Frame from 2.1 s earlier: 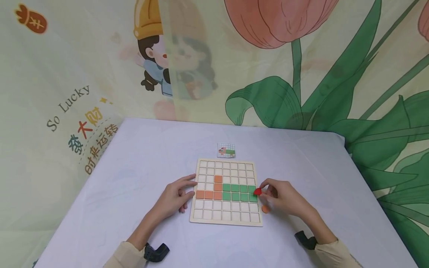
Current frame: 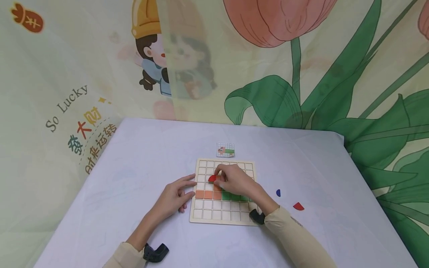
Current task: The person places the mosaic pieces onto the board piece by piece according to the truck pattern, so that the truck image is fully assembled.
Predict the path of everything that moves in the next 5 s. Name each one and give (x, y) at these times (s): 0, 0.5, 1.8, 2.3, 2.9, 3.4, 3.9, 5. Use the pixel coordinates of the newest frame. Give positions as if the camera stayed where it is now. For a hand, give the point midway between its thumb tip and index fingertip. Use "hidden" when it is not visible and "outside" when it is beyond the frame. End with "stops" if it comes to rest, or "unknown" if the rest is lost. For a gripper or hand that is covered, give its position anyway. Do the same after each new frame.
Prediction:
right hand: (214, 180) (212, 179) (211, 179) (218, 179) (246, 185) (274, 195) (295, 207) (293, 206)

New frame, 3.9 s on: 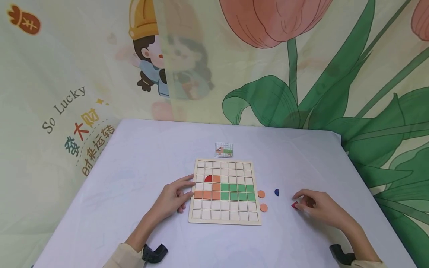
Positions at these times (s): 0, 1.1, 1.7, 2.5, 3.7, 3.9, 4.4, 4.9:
red quarter-circle piece: (296, 205) (295, 201) (296, 204) (293, 204) (279, 201) (273, 198) (258, 197) (243, 193)
right hand: (294, 205) (292, 205) (297, 203) (294, 205) (281, 204) (275, 202) (261, 201) (245, 197)

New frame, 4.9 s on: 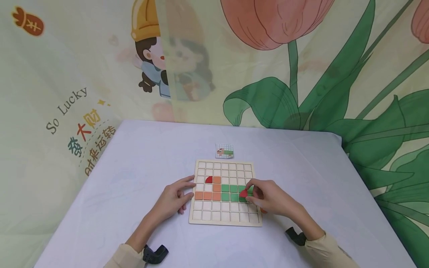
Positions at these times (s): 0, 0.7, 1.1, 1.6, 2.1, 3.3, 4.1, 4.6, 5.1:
red quarter-circle piece: (243, 194) (223, 189) (214, 187) (207, 185) (203, 186) (200, 188) stops
right hand: (245, 198) (225, 192) (215, 189) (208, 187) (204, 188) (203, 192) (216, 187) (240, 190) (265, 191)

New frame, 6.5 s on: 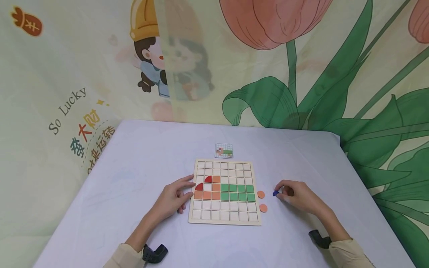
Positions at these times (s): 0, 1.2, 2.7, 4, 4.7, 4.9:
blue semicircle piece: (276, 193) (270, 191) (231, 185) (208, 184) (207, 188) (206, 188)
right hand: (275, 196) (271, 194) (232, 189) (209, 188) stops

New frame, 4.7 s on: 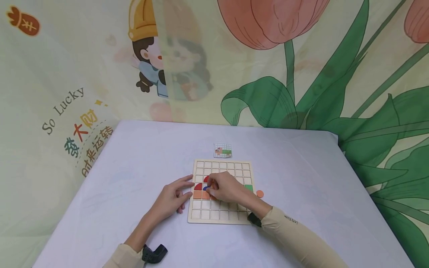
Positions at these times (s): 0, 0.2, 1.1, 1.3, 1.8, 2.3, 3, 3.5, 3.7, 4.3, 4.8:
orange round piece: (263, 208) (263, 208) (263, 208) (263, 208) (263, 208) (263, 208) (263, 207) (260, 204) (256, 204) (244, 205) (243, 206)
right hand: (206, 190) (206, 190) (231, 186) (241, 188) (259, 200) (263, 211) (262, 210) (260, 208) (255, 208) (242, 209) (241, 209)

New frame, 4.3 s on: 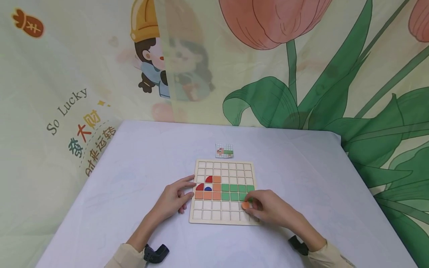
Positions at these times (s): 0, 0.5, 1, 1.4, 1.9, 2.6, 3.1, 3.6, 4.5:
orange round piece: hidden hidden hidden hidden hidden (261, 194) (261, 194) (259, 193) (228, 203)
right hand: (244, 209) (243, 209) (243, 209) (243, 209) (252, 207) (262, 197) (262, 197) (258, 196) (225, 205)

